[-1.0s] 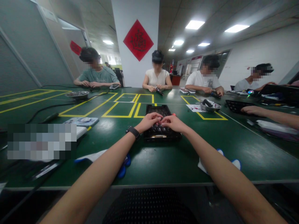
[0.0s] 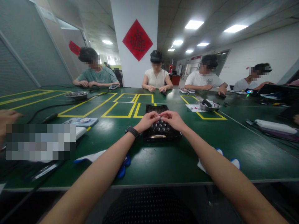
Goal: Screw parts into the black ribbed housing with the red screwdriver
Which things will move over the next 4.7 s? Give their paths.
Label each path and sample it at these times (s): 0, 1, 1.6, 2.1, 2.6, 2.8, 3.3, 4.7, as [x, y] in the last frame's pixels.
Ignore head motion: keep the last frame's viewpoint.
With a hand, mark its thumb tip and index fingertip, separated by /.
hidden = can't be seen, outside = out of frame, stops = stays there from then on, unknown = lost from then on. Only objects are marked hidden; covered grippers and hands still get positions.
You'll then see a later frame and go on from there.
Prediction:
red and black screwdriver: [174, 116] [174, 116] [174, 116] [174, 116] [174, 116] [174, 116] hidden [174, 104]
left hand: [161, 118]/[159, 119] [161, 118]/[159, 122] [161, 119]/[161, 130] [162, 119]/[161, 130] [161, 119]/[160, 131] [162, 119]/[161, 130] [162, 119]/[161, 131] [167, 126]/[165, 127]
right hand: [162, 119]/[160, 116] [161, 121]/[162, 119] [163, 129]/[161, 129] [162, 132]/[163, 128] [162, 132]/[163, 127] [163, 132]/[164, 127] [165, 120]/[168, 121] [174, 106]/[170, 108]

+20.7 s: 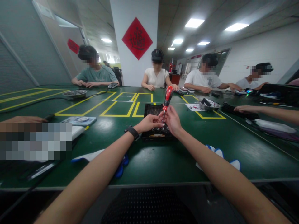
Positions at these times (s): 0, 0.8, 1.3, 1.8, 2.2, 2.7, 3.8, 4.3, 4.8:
red and black screwdriver: [166, 103] [167, 103] [168, 103] [168, 104] [175, 102] [174, 103] [175, 103] [180, 104] [182, 104]
left hand: [164, 126]/[161, 127] [164, 126]/[163, 125] [164, 125]/[162, 125] [161, 118]/[160, 121] [147, 104]/[151, 115] [142, 102]/[147, 115] [152, 109]/[151, 112] [159, 116]/[160, 117] [162, 123]/[163, 120]
right hand: [169, 107]/[165, 107] [170, 107]/[165, 107] [168, 108]/[164, 105] [170, 107]/[166, 106] [176, 105]/[172, 103] [175, 105]/[171, 104] [175, 105]/[172, 104] [180, 104]/[176, 104] [182, 104]/[178, 104]

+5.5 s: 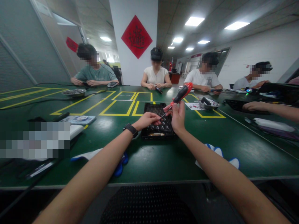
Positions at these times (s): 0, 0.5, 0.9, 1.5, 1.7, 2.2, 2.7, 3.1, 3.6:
red and black screwdriver: [178, 100] [171, 101] [171, 101] [170, 102] [170, 102] [169, 102] [179, 100] [177, 107] [175, 110]
left hand: [161, 119]/[162, 120] [161, 120]/[161, 122] [161, 120]/[161, 122] [159, 112]/[159, 124] [159, 112]/[159, 127] [160, 114]/[160, 129] [155, 109]/[159, 123] [154, 110]/[152, 112] [154, 111]/[155, 110]
right hand: [176, 104]/[173, 101] [170, 107]/[167, 100] [169, 108]/[165, 102] [171, 106]/[167, 106] [170, 107]/[167, 106] [169, 107]/[165, 106] [178, 104]/[175, 103] [172, 106]/[172, 108] [169, 111]/[171, 113]

